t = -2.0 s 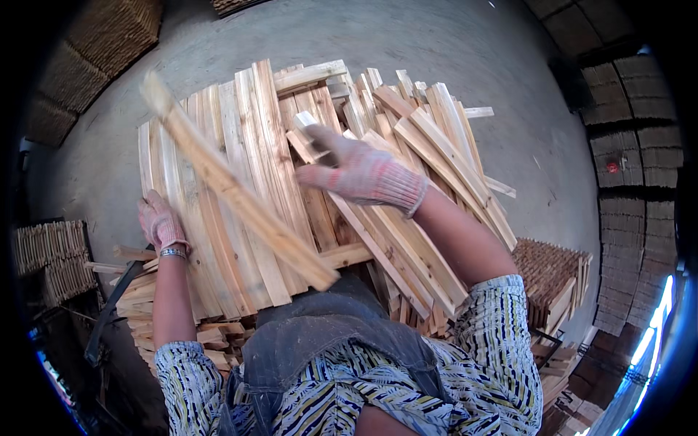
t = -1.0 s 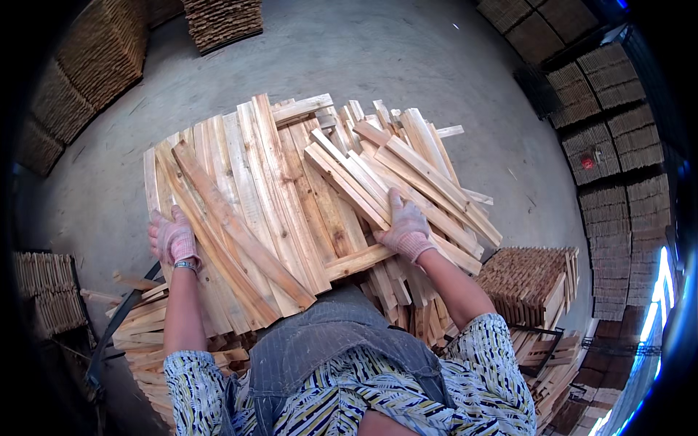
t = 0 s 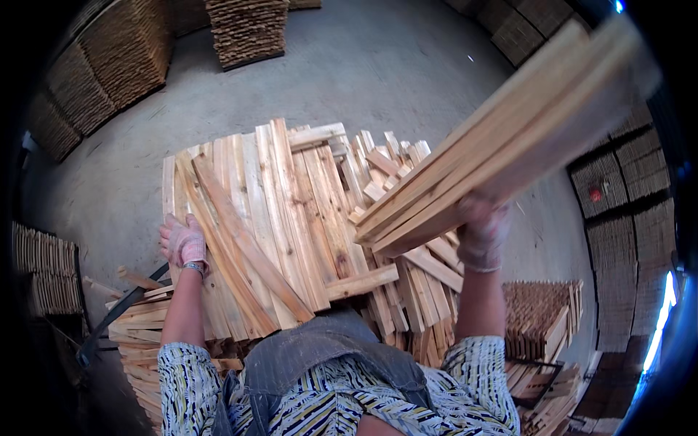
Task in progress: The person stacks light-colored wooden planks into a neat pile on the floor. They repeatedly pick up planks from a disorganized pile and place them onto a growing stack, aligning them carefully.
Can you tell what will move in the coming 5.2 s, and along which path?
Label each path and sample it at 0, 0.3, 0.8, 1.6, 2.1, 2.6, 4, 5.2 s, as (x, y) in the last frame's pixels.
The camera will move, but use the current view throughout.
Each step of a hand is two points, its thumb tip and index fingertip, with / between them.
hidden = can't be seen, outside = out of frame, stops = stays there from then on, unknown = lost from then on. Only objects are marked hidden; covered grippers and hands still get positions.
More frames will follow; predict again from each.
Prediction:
curved reddish wooden plank: (249, 242) (249, 242) (249, 242) (249, 242) (249, 242) (249, 242) (261, 229) hidden
bundle of wooden planks: (491, 147) (421, 147) (333, 207) (311, 209) (295, 212) (355, 206) (351, 210) (351, 210)
long pale wooden plank: hidden (445, 125) (333, 186) (308, 192) (289, 189) (271, 210) (271, 210) (262, 207)
left hand: (187, 218)/(165, 218) (194, 216)/(172, 215) (196, 217)/(173, 216) (196, 216)/(174, 217) (199, 216)/(177, 216) (197, 216)/(174, 216) (182, 211)/(169, 213) (260, 202)/(240, 186)
right hand: (451, 197)/(466, 163) (352, 218)/(377, 184) (343, 211)/(330, 212) (312, 220)/(334, 178) (299, 219)/(317, 177) (343, 204)/(360, 178) (256, 242)/(257, 206) (421, 268)/(424, 247)

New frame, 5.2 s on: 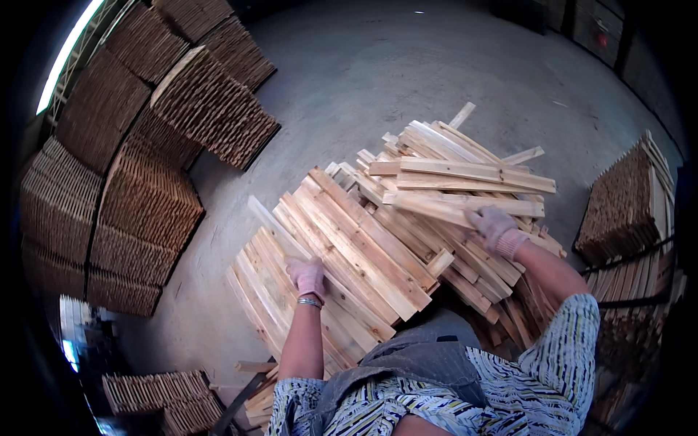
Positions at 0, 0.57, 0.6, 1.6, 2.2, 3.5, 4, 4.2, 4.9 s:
long pale wooden plank: (308, 267) (118, 222) (125, 227) (290, 210) (286, 216) (279, 209) stops
short tan wooden planks: (464, 216) (195, 223) (209, 232) (285, 226) (282, 229) (276, 223) stops
bunch of narrow wooden planks: hidden hidden hidden (462, 201) (462, 201) (448, 214) (389, 258) (426, 276) (408, 348)
left hand: (311, 262)/(291, 259) (244, 271)/(237, 245) (254, 280)/(245, 253) (290, 224)/(283, 213) (280, 233)/(275, 219) (406, 274)/(385, 237) (419, 280)/(405, 242) (384, 308)/(363, 251) (303, 360)/(292, 354)
right hand: (479, 234)/(471, 213) (283, 285)/(267, 243) (283, 293)/(267, 253) (464, 318)/(466, 298) (466, 305)/(467, 289) (471, 245)/(460, 230) (368, 320)/(368, 285) (398, 301)/(399, 283) (395, 347)/(397, 348)

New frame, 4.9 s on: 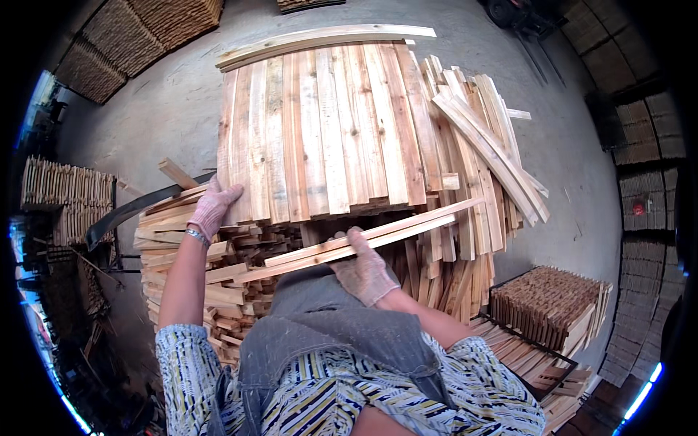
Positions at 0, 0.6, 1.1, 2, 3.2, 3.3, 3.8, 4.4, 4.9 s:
bunch of narrow wooden planks: (360, 240) (347, 222) (355, 221) (294, 86) (328, 177) (324, 180) (327, 183) (319, 186) (332, 182)
pair of knotty pale planks: (491, 153) (491, 153) (491, 153) (491, 153) (487, 149) (484, 143) (492, 134) (357, 111) (341, 109)
left hand: (242, 186)/(231, 176) (239, 186)/(230, 175) (238, 186)/(228, 175) (318, 153)/(320, 110) (319, 178)/(323, 160) (316, 182)/(319, 166) (327, 179)/(327, 170) (325, 177)/(317, 146) (307, 135)/(299, 119)
right hand: (351, 230)/(351, 232) (330, 214)/(325, 213) (341, 213)/(338, 210) (271, 182)/(292, 113) (494, 192)/(511, 151) (493, 187)/(509, 148) (509, 181)/(519, 162) (342, 109)/(362, 82) (321, 101)/(332, 80)

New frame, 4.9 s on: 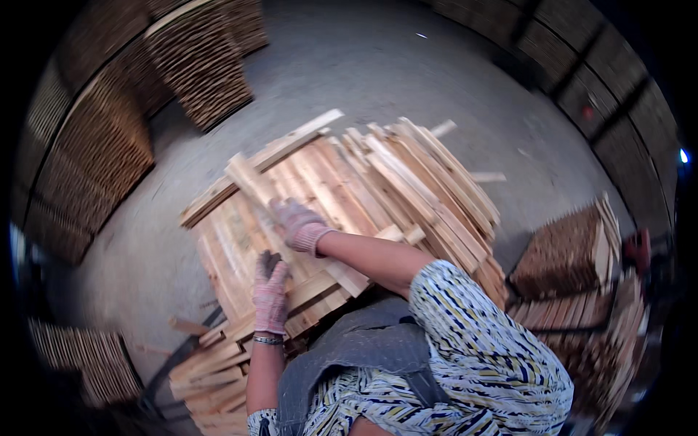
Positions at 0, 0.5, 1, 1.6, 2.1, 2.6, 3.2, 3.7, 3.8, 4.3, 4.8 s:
pair of knotty pale planks: (294, 223) (280, 239) (224, 283) (229, 276) (233, 276) (235, 278) (230, 274) (181, 298) (181, 314) (173, 333) (174, 335)
pair of light wooden planks: hidden (411, 196) (417, 198) (414, 183) (403, 187) (411, 183) (349, 156) (299, 208) (304, 202) (307, 275) (290, 249)
left hand: (281, 263)/(268, 251) (277, 228)/(266, 224) (221, 273)/(217, 269) (233, 267)/(205, 265) (240, 270)/(207, 267) (244, 268)/(214, 263) (238, 270)/(211, 260) (211, 319)/(172, 305) (206, 330)/(163, 315) (192, 342)/(157, 333) (195, 345)/(158, 332)
right hand: (276, 229)/(276, 206) (407, 218)/(416, 186) (421, 212)/(419, 187) (411, 190)/(416, 170) (401, 210)/(410, 180) (412, 191)/(409, 174) (354, 185)/(360, 142) (321, 208)/(304, 189) (326, 208)/(311, 186) (336, 280)/(308, 257) (335, 245)/(306, 226)

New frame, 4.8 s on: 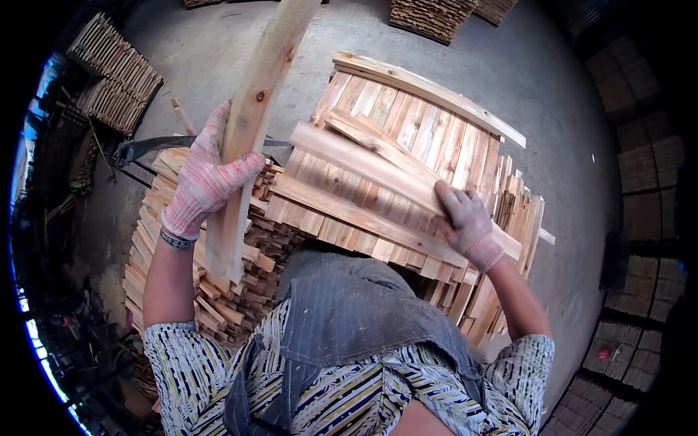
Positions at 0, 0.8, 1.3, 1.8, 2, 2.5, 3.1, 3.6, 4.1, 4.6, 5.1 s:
bunch of narrow wooden planks: (369, 220) (378, 229) (402, 240) stops
pair of knotty pale planks: (246, 125) (289, 111) (336, 109) (345, 133) (344, 133) (346, 132) (342, 133) (306, 121) (302, 117) (305, 112) (300, 107)
pair of light wooden planks: (404, 180) (425, 183) (438, 171) (441, 196) (443, 199) (435, 152) (364, 144) (328, 132) (338, 121) stops
orange-tan wooden planks: hidden hidden hidden hidden hidden hidden hidden hidden (519, 280) (511, 270) (508, 268)
left hand: (260, 157)/(232, 105) (282, 158)/(270, 104) (349, 127)/(329, 81) (361, 138)/(338, 101) (362, 141)/(335, 105) (366, 123)/(338, 105) (361, 118)/(341, 101) (326, 108)/(324, 109) (313, 100)/(314, 112) (313, 104)/(302, 121) (303, 98)/(301, 109)
right hand: (437, 221)/(439, 184) (397, 253)/(392, 226) (441, 189)/(450, 166) (436, 194)/(459, 184) (434, 199)/(460, 187) (420, 155)/(454, 133) (354, 141)/(373, 122) (313, 129)/(339, 112) (459, 182)/(479, 168) (489, 265)/(514, 266) (494, 269)/(514, 267)

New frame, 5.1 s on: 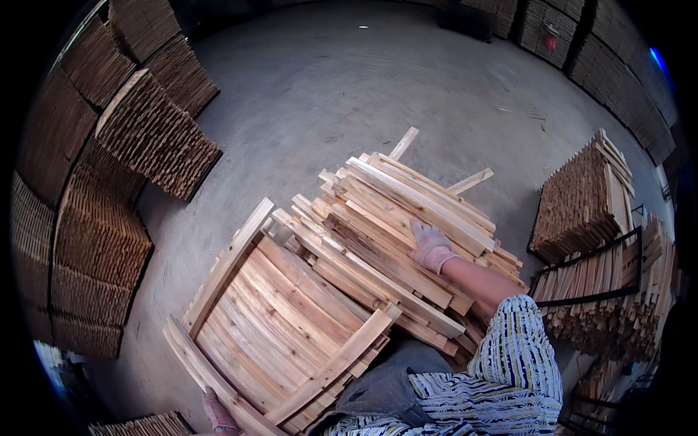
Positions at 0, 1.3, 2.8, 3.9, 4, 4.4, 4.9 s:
pair of knotty pale planks: (213, 387) (231, 378) (215, 384) (200, 377) (198, 380) (211, 384) (213, 387)
orange-tan wooden planks: (409, 240) (264, 328) (229, 368) stops
left hand: (205, 386)/(216, 383) (219, 369)/(222, 368) (207, 378)/(221, 372) (196, 375)/(191, 383) (197, 375)/(191, 385) stops
right hand: (408, 252)/(415, 219) (261, 321)/(252, 280) (230, 354)/(229, 317) (418, 227)/(433, 203) (419, 228)/(433, 203) (426, 225)/(436, 200) (424, 230)/(432, 202)

